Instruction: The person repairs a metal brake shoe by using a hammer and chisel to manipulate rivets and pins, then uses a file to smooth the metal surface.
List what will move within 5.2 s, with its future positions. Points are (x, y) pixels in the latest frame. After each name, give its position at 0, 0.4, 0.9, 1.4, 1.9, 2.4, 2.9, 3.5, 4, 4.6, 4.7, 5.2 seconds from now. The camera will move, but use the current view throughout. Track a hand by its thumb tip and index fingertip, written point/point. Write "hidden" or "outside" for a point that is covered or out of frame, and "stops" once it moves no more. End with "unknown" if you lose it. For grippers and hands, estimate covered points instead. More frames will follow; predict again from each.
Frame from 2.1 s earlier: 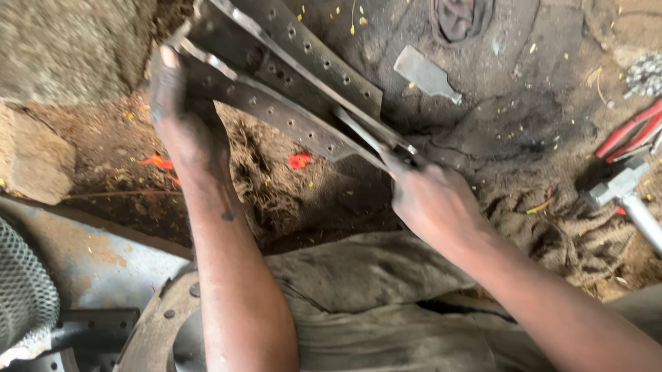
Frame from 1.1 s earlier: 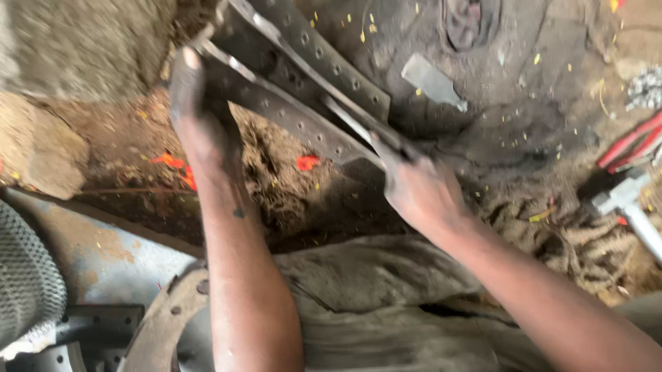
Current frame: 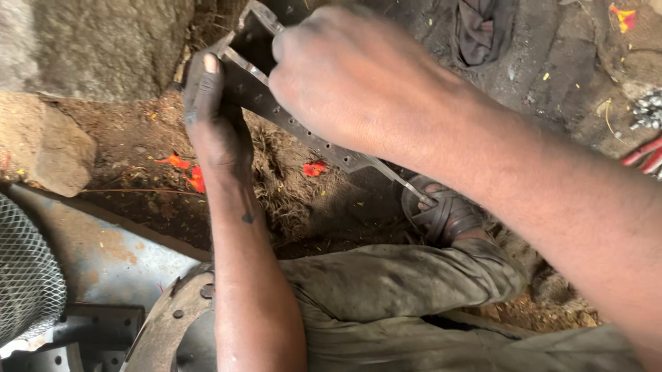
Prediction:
curved metal brake shoe: (284, 112) (306, 127) (287, 102) (303, 86) (304, 87) (301, 83) (303, 89) (303, 86) (290, 82) (290, 117) (286, 114) (282, 105)
long steel chisel: hidden hidden hidden (403, 158) (356, 125) (360, 132) (352, 130) (363, 129) (360, 131) outside outside (281, 24)
left hand: (210, 64)/(225, 50) (213, 68)/(230, 53) (208, 61)/(225, 44) (199, 58)/(221, 39) (204, 60)/(226, 43) (197, 55)/(220, 46) (204, 62)/(220, 47) (201, 62)/(220, 49) (200, 70)/(221, 51) (193, 59)/(222, 61) (190, 58)/(220, 55) (188, 52)/(220, 44)
right hand: (336, 64)/(337, 62) (286, 62)/(300, 63) (341, 75)/(347, 78) (439, 187)/(431, 170) (398, 175)/(391, 146) (391, 159)/(383, 136) (379, 150)/(373, 134) (396, 163)/(390, 142) (356, 133)/(352, 116) (192, 9)/(249, 45) (170, 2)/(217, 43) (222, 31)/(244, 33)

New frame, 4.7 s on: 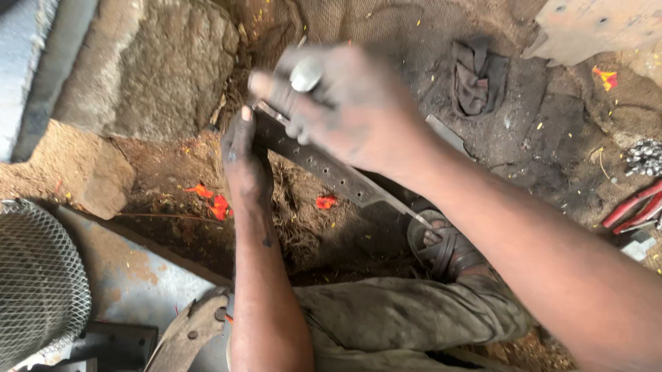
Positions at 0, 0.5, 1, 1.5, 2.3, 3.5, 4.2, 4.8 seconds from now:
curved metal brake shoe: (316, 160) (314, 153) (318, 144) (327, 146) (331, 136) (333, 141) (331, 123) (334, 124)
long steel chisel: (306, 75) (344, 105) (374, 107) (378, 71) (414, 128) hidden (496, 133) (496, 133)
flat metal scraper blade: (447, 134) (447, 134) hidden hidden hidden (468, 132) (332, 158) (325, 151)
left hand: (244, 112)/(265, 109) (244, 108)/(267, 102) (252, 107)/(269, 94) (253, 108)/(272, 99) (250, 108)/(271, 100) (229, 121)/(250, 110) (238, 116)/(256, 107) (241, 118)/(259, 107)
right hand: (259, 85)/(283, 110) (293, 106)/(304, 104) (323, 107)/(314, 111) (328, 76)/(319, 93) (439, 136)/(418, 131) (494, 150)/(479, 146) (365, 171)/(359, 162) (359, 169)/(351, 152)

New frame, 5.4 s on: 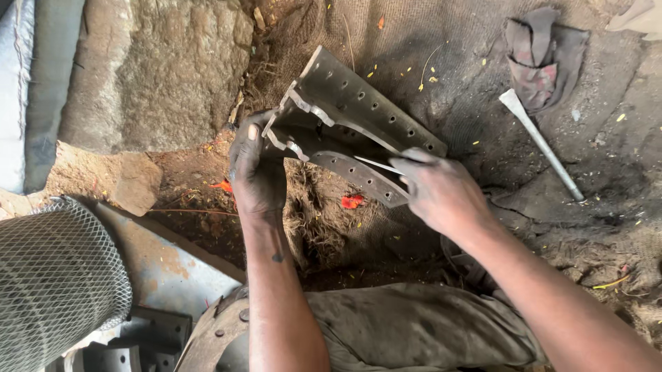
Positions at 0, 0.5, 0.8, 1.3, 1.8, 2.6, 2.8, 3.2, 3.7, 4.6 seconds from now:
curved metal brake shoe: (346, 134) (358, 133) (364, 126) (362, 129) (356, 126) (355, 121) (359, 124) (331, 124) (335, 149) (339, 155)
flat metal scraper blade: (381, 165) (328, 159) (320, 147) (346, 140) (343, 133) (334, 116) (339, 120) (314, 115) (320, 99) (364, 121)
left hand: (252, 133)/(273, 117) (262, 135)/(283, 118) (267, 128)/(286, 116) (264, 132)/(283, 116) (263, 126)/(279, 110) (268, 123)/(286, 106) (272, 121)/(289, 103) (267, 112)/(285, 96) (268, 116)/(285, 100) (274, 109)/(289, 95)
right hand: (422, 194)/(400, 173) (365, 182)/(352, 157) (356, 172)/(347, 154) (366, 163)/(364, 146) (362, 150)/(357, 131) (357, 145)/(359, 132) (359, 139)/(358, 134) (343, 144)/(338, 117) (372, 143)/(333, 117) (397, 103)/(381, 104)

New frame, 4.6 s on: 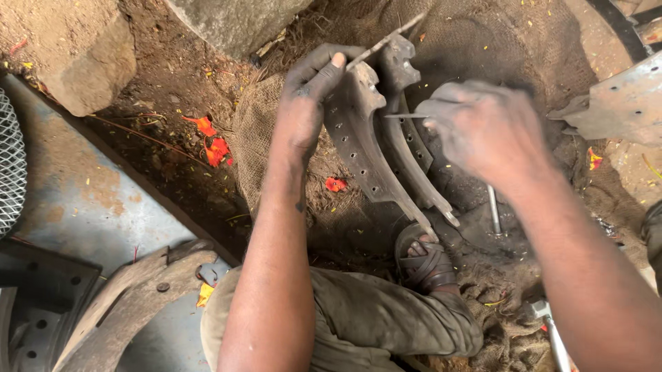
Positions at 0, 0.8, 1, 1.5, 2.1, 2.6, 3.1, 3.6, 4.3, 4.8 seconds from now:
curved metal brake shoe: (381, 134) (371, 153) (368, 150) (363, 164) (365, 168) (363, 167) (362, 166) (367, 140) (367, 121) (373, 118)
flat metal scraper blade: (409, 116) (405, 167) (420, 218) (384, 161) (380, 167) (388, 214) (387, 180) (383, 241) hidden hidden
left hand: (344, 63)/(362, 57) (344, 77)/(363, 70) (346, 75)/(363, 71) (357, 76)/(364, 89) (355, 79)/(361, 89) (358, 80)/(366, 89) (358, 77)/(363, 90) (331, 72)/(339, 67) (317, 64)/(322, 63) (328, 56)/(336, 51)
right hand: (447, 113)/(432, 108) (440, 183)/(437, 171) (440, 237)/(443, 225) (407, 179)/(415, 172) (404, 178)/(407, 160) (415, 215)/(417, 214) (417, 186)/(420, 175) (414, 294)/(422, 292) (448, 336)/(452, 320) (456, 214)/(457, 222)

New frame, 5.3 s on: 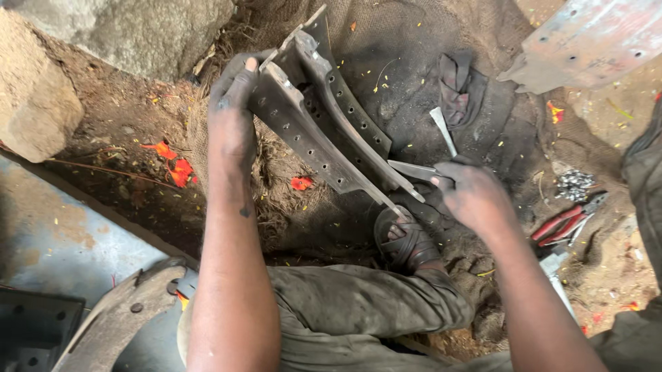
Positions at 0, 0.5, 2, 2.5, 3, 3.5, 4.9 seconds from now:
curved metal brake shoe: (321, 119) (318, 117) (337, 134) (418, 166) (416, 141) (484, 128) (440, 113)
flat metal scraper blade: (414, 170) (403, 153) (474, 223) stops
dark dirty rag: (461, 89) (461, 89) (568, 126) (487, 150) (393, 107) (453, 135) (346, 113)
left hand: (254, 69)/(265, 60) (243, 74)/(262, 62) (297, 101)/(290, 77) (375, 168)/(416, 122) (398, 120)/(420, 82) (439, 132)/(494, 113) (432, 196)/(405, 105)
right hand: (440, 175)/(438, 163) (418, 158)/(415, 153) (576, 142)/(583, 118) (479, 166)/(489, 153) (384, 130)/(423, 85) (455, 135)/(463, 102) (353, 122)/(355, 105)

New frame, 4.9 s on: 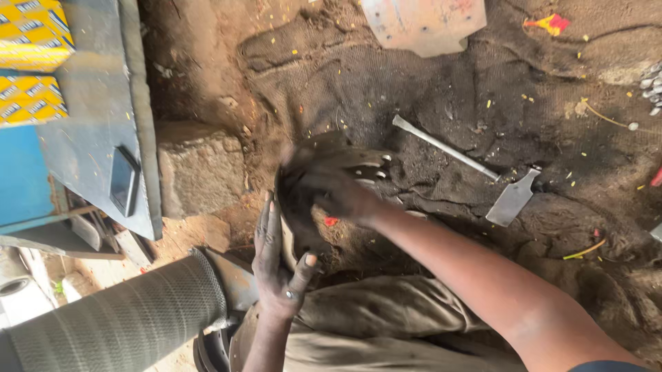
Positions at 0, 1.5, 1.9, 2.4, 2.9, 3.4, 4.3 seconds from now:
curved metal brake shoe: (310, 181) (296, 200) (301, 186) (301, 192) (299, 202) (299, 193) (306, 197)
dark dirty rag: (305, 191) (368, 180) (328, 182) (335, 177) (348, 193) (331, 197) (350, 209)
left hand: (315, 254)/(271, 203) (274, 222)/(251, 181) (289, 214)/(263, 173) (292, 216)/(266, 173) (293, 212)/(263, 172) (284, 201)/(256, 165) (283, 184)/(256, 148)
right hand: (308, 197)/(297, 188) (372, 174)/(367, 167) (329, 196)/(313, 177) (343, 193)/(331, 181) (335, 229)/(319, 211) (310, 201)/(301, 196) (350, 186)/(329, 181)

